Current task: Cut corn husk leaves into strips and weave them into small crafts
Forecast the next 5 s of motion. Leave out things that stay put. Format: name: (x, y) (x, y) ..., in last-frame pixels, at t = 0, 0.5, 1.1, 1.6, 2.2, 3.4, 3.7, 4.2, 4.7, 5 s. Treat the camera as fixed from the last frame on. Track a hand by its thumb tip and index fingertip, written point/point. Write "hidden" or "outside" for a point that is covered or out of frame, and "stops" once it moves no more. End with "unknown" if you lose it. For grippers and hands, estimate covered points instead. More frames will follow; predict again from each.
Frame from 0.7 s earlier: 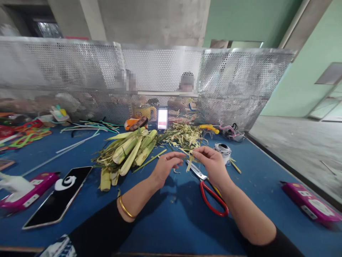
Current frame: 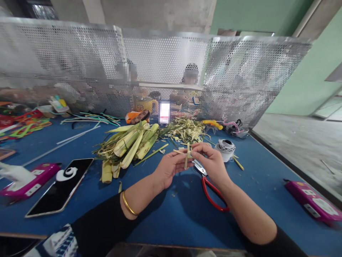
left hand: (190, 154)/(190, 151) (189, 154)/(190, 152) (192, 153)/(194, 154) (191, 153)/(191, 155) (190, 157)/(194, 157) (192, 159)/(187, 160) (193, 158)/(187, 159) (191, 159)/(189, 160) stops
right hand: (191, 152)/(192, 155) (188, 155)/(191, 158) (188, 155)/(193, 156) (192, 152)/(192, 153) (191, 154)/(194, 158) (190, 155)/(193, 150) (192, 154)/(191, 152) (190, 154)/(188, 154) (192, 156)/(189, 161) (191, 155)/(188, 161)

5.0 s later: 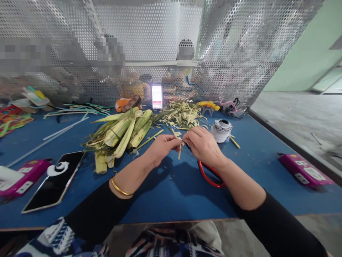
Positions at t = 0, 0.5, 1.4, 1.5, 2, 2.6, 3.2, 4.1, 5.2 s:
small woven corn husk piece: (180, 143) (178, 142) (182, 147) (182, 147) (176, 144) (176, 140) (180, 143) (181, 141) (177, 136)
left hand: (184, 141)/(183, 147) (182, 140)/(181, 143) (184, 144)/(186, 145) (184, 146)/(185, 147) (177, 140)/(178, 142) (178, 137)/(178, 138) (182, 140)/(182, 143) (185, 141)/(184, 144) (176, 139)/(175, 145)
right hand: (185, 139)/(183, 145) (200, 142)/(195, 145) (187, 140)/(189, 143) (186, 142)/(189, 144) (192, 140)/(193, 143) (192, 136)/(194, 140) (187, 142)/(187, 145) (184, 141)/(187, 144) (185, 143)/(180, 148)

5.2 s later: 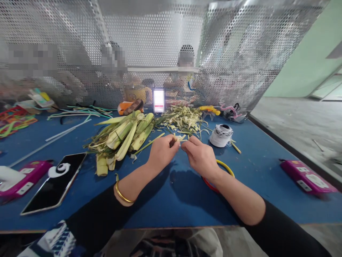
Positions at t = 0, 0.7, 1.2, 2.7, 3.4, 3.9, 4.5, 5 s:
small woven corn husk piece: (178, 140) (178, 140) (182, 144) (178, 140) (178, 140) (178, 142) (179, 142) (181, 149)
left hand: (178, 143)/(176, 149) (178, 143)/(176, 147) (185, 145)/(183, 147) (177, 141)/(176, 146) (177, 143)/(177, 148) (179, 140)/(177, 146) (183, 141)/(181, 144) (187, 153)/(185, 157)
right hand: (186, 147)/(182, 152) (182, 147)/(182, 152) (185, 143)/(187, 147) (180, 147)/(182, 152) (183, 147)/(183, 152) (182, 145)/(185, 150) stops

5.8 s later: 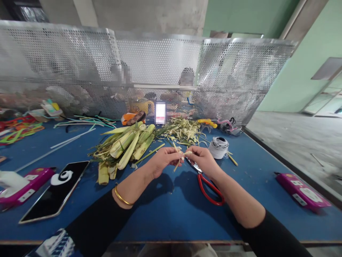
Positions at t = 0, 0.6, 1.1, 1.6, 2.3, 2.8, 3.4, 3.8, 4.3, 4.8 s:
small woven corn husk piece: (180, 156) (180, 156) (179, 154) (178, 156) (170, 151) (169, 149) (165, 146) (166, 147) (168, 149) (170, 150)
scissors with red and yellow handles: (203, 176) (203, 176) (203, 176) (203, 176) (205, 174) (204, 157) (191, 163) stops
left hand: (185, 155)/(183, 158) (184, 154)/(182, 154) (183, 152)/(180, 154) (183, 154)/(180, 159) (172, 149)/(172, 154) (171, 147)/(170, 150) (167, 144)/(165, 146) (168, 143)/(166, 147) (170, 147)/(168, 149) (173, 147)/(170, 150)
right hand: (184, 154)/(186, 158) (183, 157)/(181, 157) (187, 155)/(189, 161) (190, 155)/(192, 161) (216, 185)/(208, 174) (202, 170)/(197, 157) (195, 153)/(185, 167) (192, 154)/(184, 169) (191, 157)/(185, 170) (181, 167)/(186, 172)

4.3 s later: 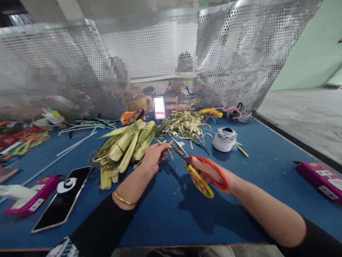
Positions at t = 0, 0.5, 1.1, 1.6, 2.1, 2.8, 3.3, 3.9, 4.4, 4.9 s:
small woven corn husk piece: (169, 147) (171, 148) (171, 148) (176, 146) (172, 146) (174, 148) (169, 139) (166, 138) stops
scissors with red and yellow handles: (193, 163) (195, 164) (194, 162) (198, 154) (199, 156) (198, 160) (199, 155) (198, 160) (198, 159) (200, 158)
left hand: (171, 145)/(168, 147) (174, 145)/(171, 148) (174, 144)/(171, 148) (178, 145)/(177, 145) (175, 143)/(175, 144) (178, 145)/(177, 148) (169, 138)/(167, 138) (167, 136)/(165, 136) stops
right hand: (192, 157)/(187, 169) (183, 168)/(189, 171) (182, 166)/(193, 170) (189, 162)/(192, 157) (192, 165)/(191, 154) (191, 167)/(193, 167) (197, 164)/(190, 157) (191, 168)/(191, 164) (192, 166)/(192, 163) (192, 165)/(193, 159)

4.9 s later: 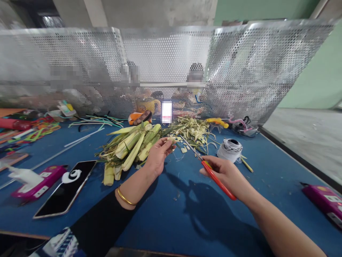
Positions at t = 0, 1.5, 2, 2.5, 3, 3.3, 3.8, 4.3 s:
small woven corn husk piece: (172, 141) (176, 144) (173, 141) (174, 145) stops
left hand: (174, 140)/(170, 140) (178, 146)/(174, 143) (175, 141)/(169, 141) (174, 145)/(172, 147) (174, 147)/(174, 151) (176, 147)/(173, 147) (178, 148)/(173, 146) (178, 149)/(171, 144)
right hand: (196, 171)/(197, 165) (195, 167)/(201, 181) (204, 166)/(193, 170) (206, 164)/(193, 178) (205, 160)/(194, 178) (203, 159)/(191, 176) (206, 153)/(192, 175) (203, 155)/(189, 175)

